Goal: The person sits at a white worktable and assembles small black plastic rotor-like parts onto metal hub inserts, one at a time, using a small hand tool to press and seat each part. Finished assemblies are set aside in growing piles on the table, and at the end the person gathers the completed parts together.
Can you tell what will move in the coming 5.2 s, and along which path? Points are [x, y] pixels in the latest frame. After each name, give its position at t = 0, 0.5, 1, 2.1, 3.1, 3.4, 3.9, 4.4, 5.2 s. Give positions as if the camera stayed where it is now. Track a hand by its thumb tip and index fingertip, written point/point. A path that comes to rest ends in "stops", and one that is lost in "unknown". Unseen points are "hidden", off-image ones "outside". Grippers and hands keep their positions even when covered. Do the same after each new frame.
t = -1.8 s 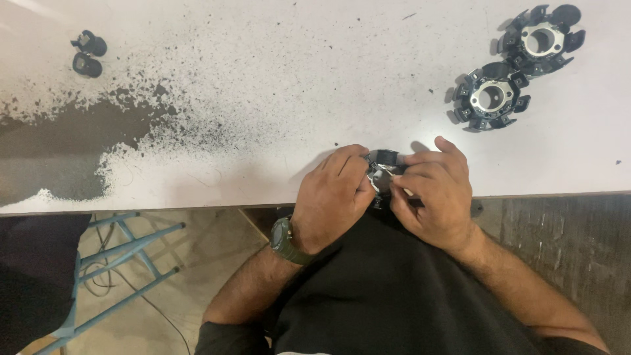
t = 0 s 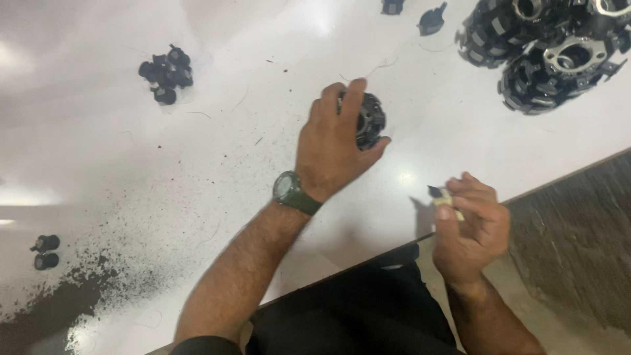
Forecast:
small blade with yellowish taped handle: [445, 201] [427, 177] [410, 154] [372, 197] [338, 216] [342, 215] [312, 220] [330, 222] [335, 264]
small black coil bobbin: hidden hidden hidden [244, 229] [286, 246] [294, 244] [297, 246] [310, 247] [309, 247]
left hand: [386, 147]/[362, 82] [460, 101]/[443, 34] [248, 307]/[237, 271] [224, 218]/[223, 184] [297, 264]/[283, 220] [308, 251]/[298, 232] [308, 249]/[296, 239] [310, 269]/[298, 257] [308, 262]/[302, 260]

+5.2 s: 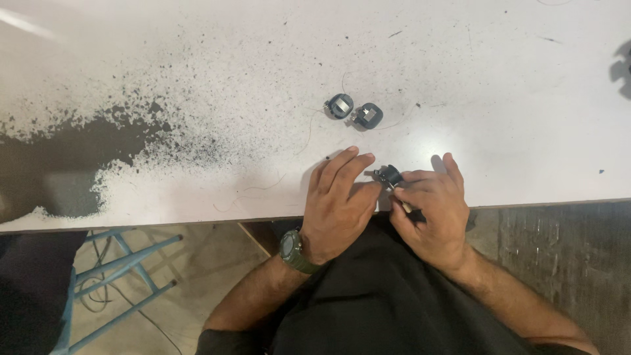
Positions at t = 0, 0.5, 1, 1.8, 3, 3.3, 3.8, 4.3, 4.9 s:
small blade with yellowish taped handle: [403, 202] [401, 204] [394, 199] [405, 157] [404, 195] [411, 209] [456, 163] [415, 156] [411, 196]
small black coil bobbin: [388, 177] [386, 177] [389, 178] [392, 175] [392, 182] [394, 183] [425, 142] [474, 119] [474, 119]
small black coil bobbin: [368, 116] [368, 116] [368, 116] [368, 116] [368, 116] [368, 116] [368, 116] [394, 171] [393, 180]
left hand: [377, 191]/[375, 187] [375, 191]/[374, 185] [377, 191]/[379, 180] [373, 208]/[368, 170] [377, 193]/[368, 192] [382, 196]/[375, 193] [372, 147]/[362, 110] [377, 186]/[386, 168] [382, 195]/[381, 188]
right hand: [395, 199]/[402, 194] [393, 200]/[399, 198] [397, 197]/[398, 200] [383, 193]/[399, 165] [397, 207]/[407, 198] [403, 203]/[408, 198] [448, 162]/[460, 156] [396, 198]/[406, 164] [407, 203]/[414, 196]

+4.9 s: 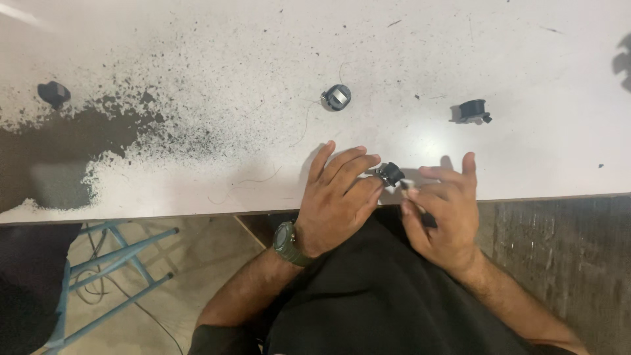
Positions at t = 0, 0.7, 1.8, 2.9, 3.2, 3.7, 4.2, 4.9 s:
small blade with yellowish taped handle: [408, 190] [404, 203] [423, 152] [398, 163] [399, 161] [397, 162] [394, 164] [414, 167]
left hand: [379, 190]/[378, 182] [385, 190]/[384, 184] [373, 190]/[367, 156] [317, 182]/[287, 122] [368, 194]/[374, 163] [368, 199]/[374, 187] [368, 194]/[369, 187] [375, 186]/[366, 184]
right hand: [404, 198]/[411, 191] [396, 200]/[402, 194] [397, 192]/[411, 162] [379, 195]/[392, 173] [380, 192]/[393, 171] [379, 196]/[391, 174] [378, 197]/[390, 173] [392, 195]/[403, 177]

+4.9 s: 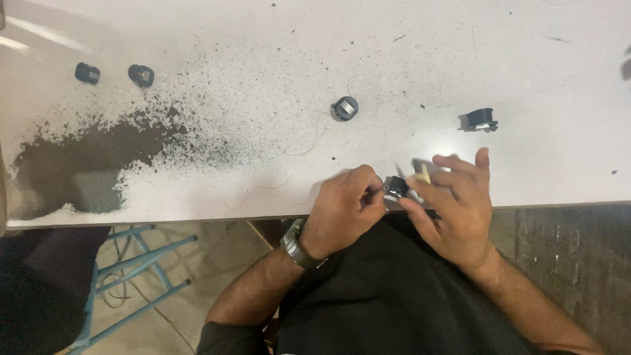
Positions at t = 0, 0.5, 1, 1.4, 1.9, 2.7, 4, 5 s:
small blade with yellowish taped handle: [422, 175] [421, 212] [492, 143] [414, 154] [407, 163] [412, 208] [401, 199] [405, 171]
small black coil bobbin: [395, 186] [407, 188] [474, 80] stops
small black coil bobbin: [345, 108] [345, 108] [345, 108] [372, 168] [392, 182] [393, 183] [395, 183] [392, 187]
left hand: [384, 193]/[375, 191] [395, 197]/[386, 193] [355, 135]/[334, 92] [371, 180]/[364, 160] [374, 199]/[381, 180] [383, 200]/[383, 192] stops
right hand: [401, 202]/[411, 184] [414, 206]/[421, 204] [482, 153]/[487, 151] [395, 197]/[403, 164] [391, 197]/[398, 173] [404, 207]/[408, 201] [404, 204]/[400, 204] [390, 201]/[399, 182]

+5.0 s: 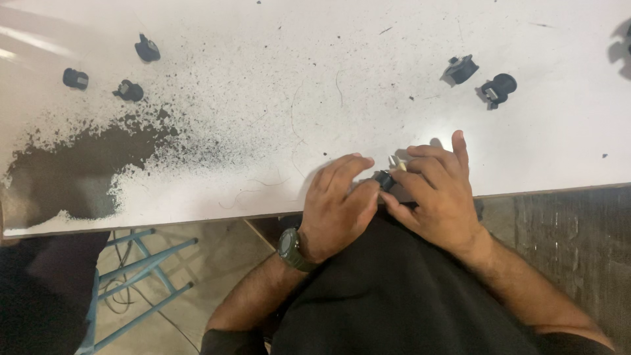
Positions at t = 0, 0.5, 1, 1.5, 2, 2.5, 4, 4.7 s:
small blade with yellowish taped handle: [398, 164] [404, 163] [411, 208] [447, 164] outside [304, 265] [412, 158] [405, 160]
small black coil bobbin: [385, 180] [383, 181] [394, 184] [434, 139] outside hidden hidden hidden
small black coil bobbin: [75, 78] [75, 78] [75, 78] [75, 78] [75, 78] [75, 78] [339, 147] [385, 176]
left hand: [373, 193]/[373, 186] [366, 187]/[360, 185] [380, 196]/[372, 191] [389, 191]/[383, 187] [201, 214]/[195, 210] [170, 150]/[126, 135] [344, 159]/[339, 137] [360, 204]/[361, 196]
right hand: [385, 195]/[393, 175] [391, 195]/[399, 178] [402, 202]/[408, 200] [440, 169]/[443, 158] outside [305, 267]/[294, 261] [422, 173]/[409, 165] [387, 192]/[397, 167]

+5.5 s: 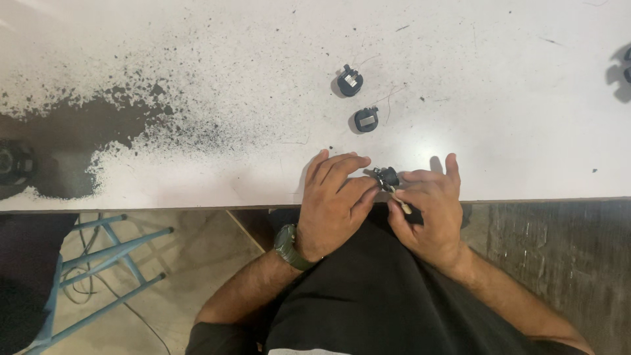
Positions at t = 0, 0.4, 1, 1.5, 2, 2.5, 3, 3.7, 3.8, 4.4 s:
small blade with yellowish taped handle: [401, 203] [399, 206] [398, 206] [395, 207] [404, 206] [398, 195] [404, 162] [396, 170] [395, 172] [409, 188]
left hand: [374, 192]/[372, 182] [371, 193]/[371, 185] [379, 195]/[380, 191] [373, 189]/[371, 185] [374, 190]/[377, 183] [374, 190]/[375, 180] [376, 187]/[383, 166] [362, 201]/[365, 195] [371, 199]/[372, 194] [374, 193]/[364, 192]
right hand: [395, 201]/[401, 196] [391, 203]/[396, 198] [390, 200]/[396, 196] [392, 205]/[395, 203] [397, 200]/[402, 199] [396, 194]/[398, 197] [392, 192]/[398, 168] [380, 200]/[389, 179] [381, 202]/[390, 180] [398, 200]/[401, 191]

